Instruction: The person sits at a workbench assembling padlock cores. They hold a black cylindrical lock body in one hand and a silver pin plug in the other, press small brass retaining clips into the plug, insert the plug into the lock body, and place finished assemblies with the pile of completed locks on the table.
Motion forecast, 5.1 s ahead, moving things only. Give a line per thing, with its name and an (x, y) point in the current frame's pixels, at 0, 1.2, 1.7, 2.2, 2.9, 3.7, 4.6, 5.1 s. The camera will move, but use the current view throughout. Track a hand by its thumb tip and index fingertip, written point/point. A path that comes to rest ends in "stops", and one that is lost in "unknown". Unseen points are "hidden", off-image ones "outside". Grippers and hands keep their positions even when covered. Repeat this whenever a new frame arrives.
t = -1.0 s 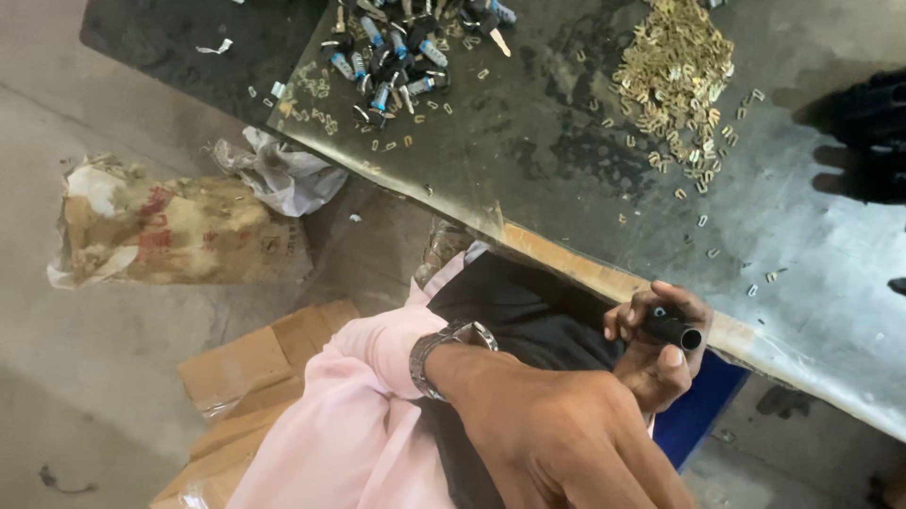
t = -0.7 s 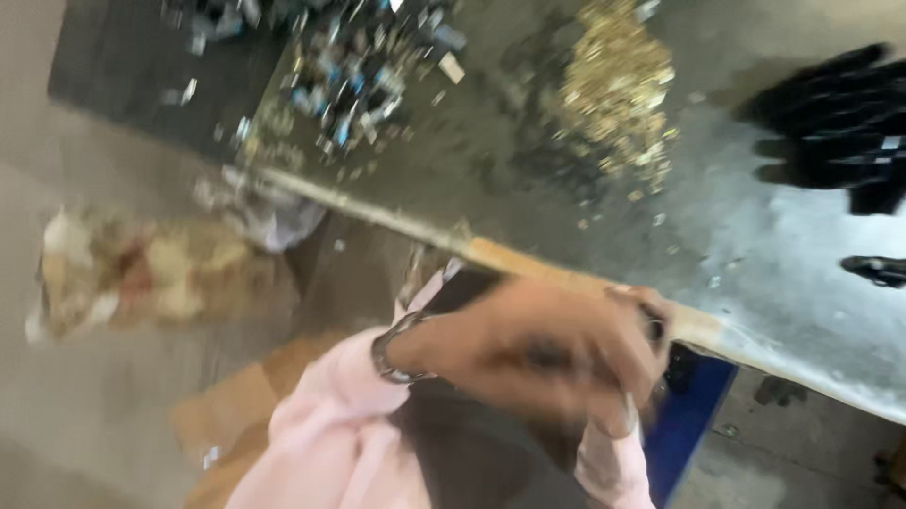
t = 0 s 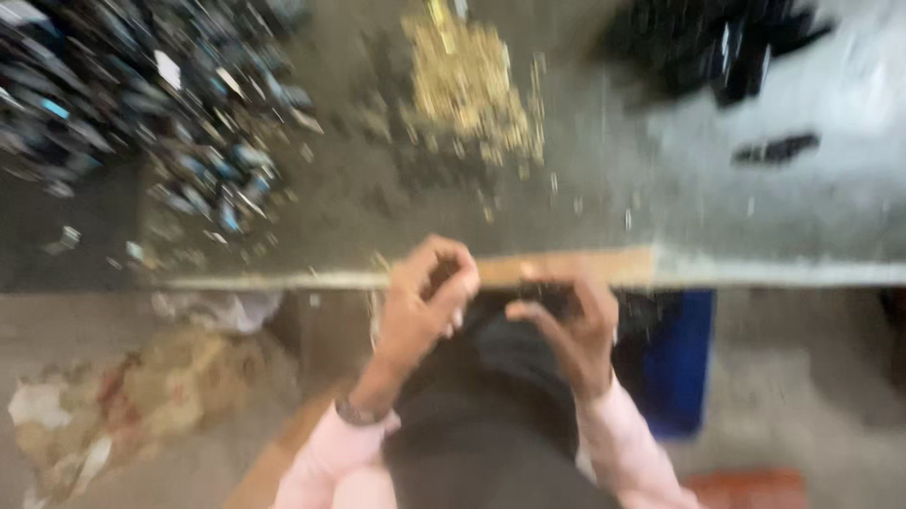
black cylindrical lock body: hidden (513, 279) (464, 227) stops
silver pin plug with blue band and key: hidden hidden hidden (364, 230) (523, 331) (489, 311) (503, 314) (500, 320)
left hand: (475, 277)/(472, 268) (504, 295)/(500, 266) (320, 199)/(299, 181) (372, 243)/(363, 217) (438, 203)/(408, 140) (419, 299)/(415, 281) (473, 315)/(472, 301) (489, 318)/(483, 306)
right hand: (506, 307)/(531, 272) (503, 305)/(536, 264) (527, 288)/(555, 265) (466, 320)/(474, 292) (522, 344)/(494, 324) (486, 322)/(487, 300) (514, 328)/(508, 312) (506, 333)/(511, 323)

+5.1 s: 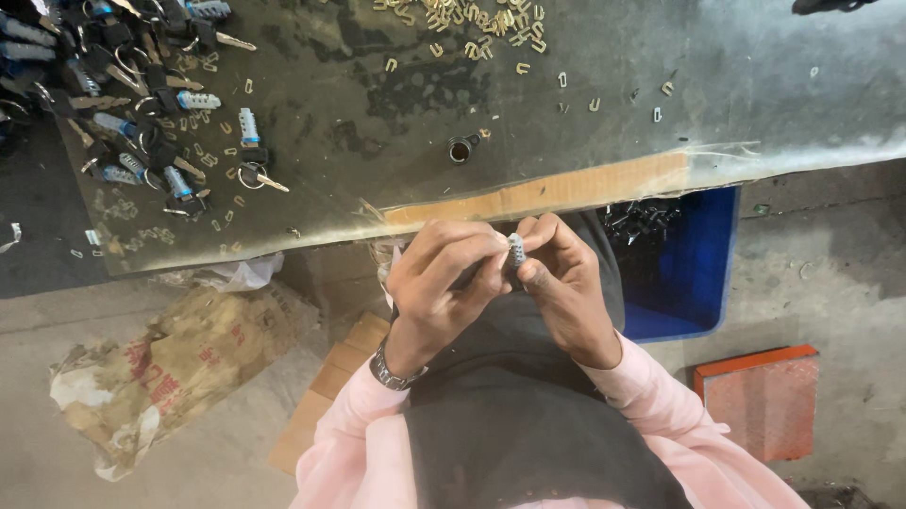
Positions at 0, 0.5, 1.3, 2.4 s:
black cylindrical lock body: (462, 150) (462, 150) (516, 210) hidden
silver pin plug with blue band and key: (517, 250) (515, 258) (446, 234) hidden
left hand: (504, 251)/(496, 241) (503, 262)/(502, 241) (420, 253)/(441, 217) (499, 297)/(511, 284)
right hand: (524, 264)/(528, 250) (514, 274)/(530, 258) (500, 218)/(520, 189) (527, 248)/(545, 267)

